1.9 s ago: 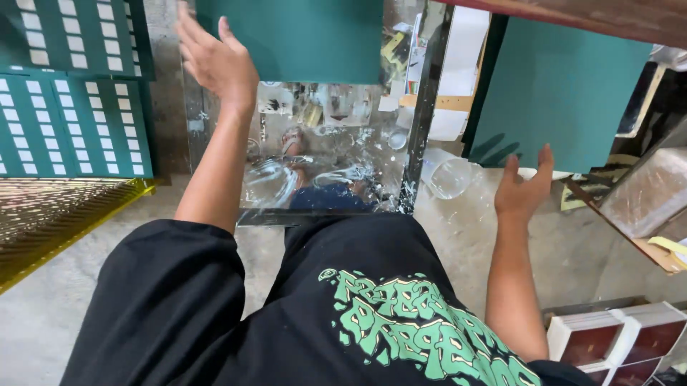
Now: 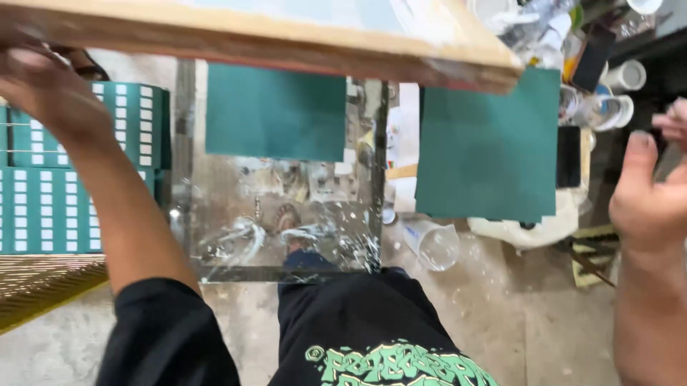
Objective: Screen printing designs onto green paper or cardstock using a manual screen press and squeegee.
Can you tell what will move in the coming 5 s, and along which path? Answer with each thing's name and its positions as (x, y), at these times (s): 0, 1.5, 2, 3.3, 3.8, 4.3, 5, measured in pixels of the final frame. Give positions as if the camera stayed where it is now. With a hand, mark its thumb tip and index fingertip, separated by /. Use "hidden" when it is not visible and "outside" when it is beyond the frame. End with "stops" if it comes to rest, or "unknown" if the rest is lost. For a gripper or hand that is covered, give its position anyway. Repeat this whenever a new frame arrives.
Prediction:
wooden screen printing frame: (258, 27) (283, 62) (304, 149) (306, 18) outside (350, 13) (186, 32)
ink-covered squeegee: hidden hidden (357, 170) hidden outside stops
green cardstock sheet: (488, 145) (488, 145) (488, 145) (488, 145) (488, 145) (488, 145) (475, 148)
left hand: (95, 60)/(45, 26) (250, 193)/(214, 170) (273, 196)/(220, 173) (255, 200)/(214, 180) (224, 202)/(174, 176) (224, 125)/(215, 115) (364, 159)/(345, 156)

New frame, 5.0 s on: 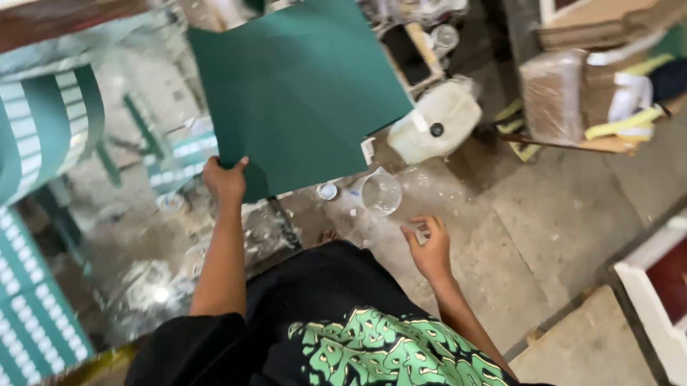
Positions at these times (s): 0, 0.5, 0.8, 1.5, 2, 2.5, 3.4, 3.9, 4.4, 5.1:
wooden screen printing frame: (70, 21) (70, 21) (70, 21) (70, 21) (70, 21) (116, 78) (127, 61) (158, 80) (178, 101) (135, 77)
ink-covered squeegee: outside outside outside outside outside outside (109, 73) (152, 116) (154, 150) outside
green cardstock sheet: (281, 107) (119, 144) (125, 161) (117, 154) (113, 134) stops
left hand: (247, 160)/(228, 166) (116, 191)/(88, 193) (179, 139)/(148, 122) (220, 139)/(197, 93) outside (44, 212)/outside (104, 208)/(37, 205) (121, 208)/(55, 204) (131, 201)/(56, 205) (118, 203)/(54, 207)
right hand: (404, 231)/(413, 223) (358, 218)/(363, 214) (344, 237)/(349, 234) (363, 237)/(369, 234) (380, 170)/(379, 163) outside unknown

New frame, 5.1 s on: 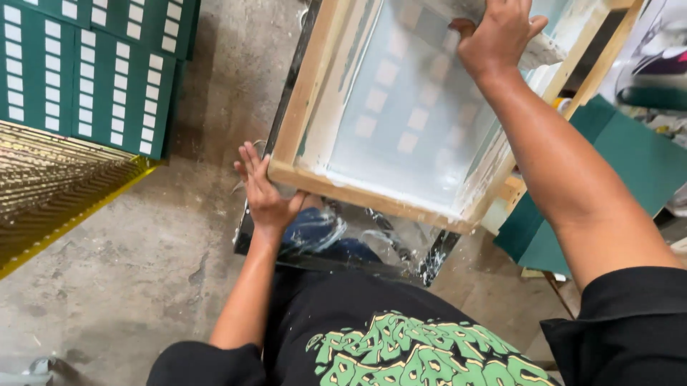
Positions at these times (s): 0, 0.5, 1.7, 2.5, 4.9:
wooden screen printing frame: (424, 91) (428, 63) outside hidden (461, 36)
ink-covered squeegee: (494, 24) hidden outside hidden hidden
green cardstock sheet: (612, 177) (612, 177) (612, 177) (482, 158) hidden
left hand: (311, 180)/(265, 155) (308, 189)/(267, 167) (495, 162)/(467, 138) (393, 142)/(386, 141) (312, 161)/(252, 109)

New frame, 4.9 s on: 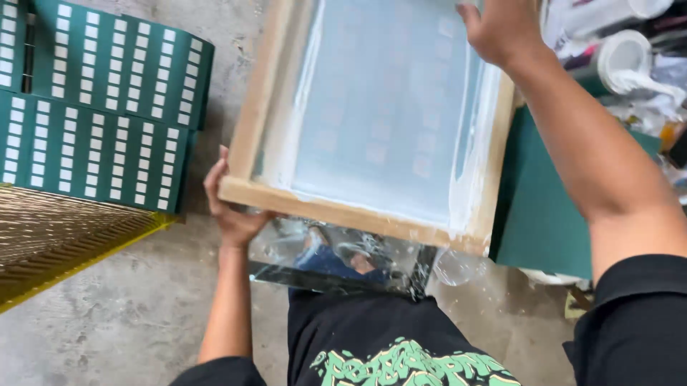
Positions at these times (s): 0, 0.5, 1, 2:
wooden screen printing frame: (381, 91) (362, 59) (367, 94) (385, 148)
ink-covered squeegee: hidden outside (406, 30) (375, 191)
left hand: (281, 202)/(224, 161) (283, 206)/(249, 177) (284, 206)/(251, 180) (294, 194)/(249, 171)

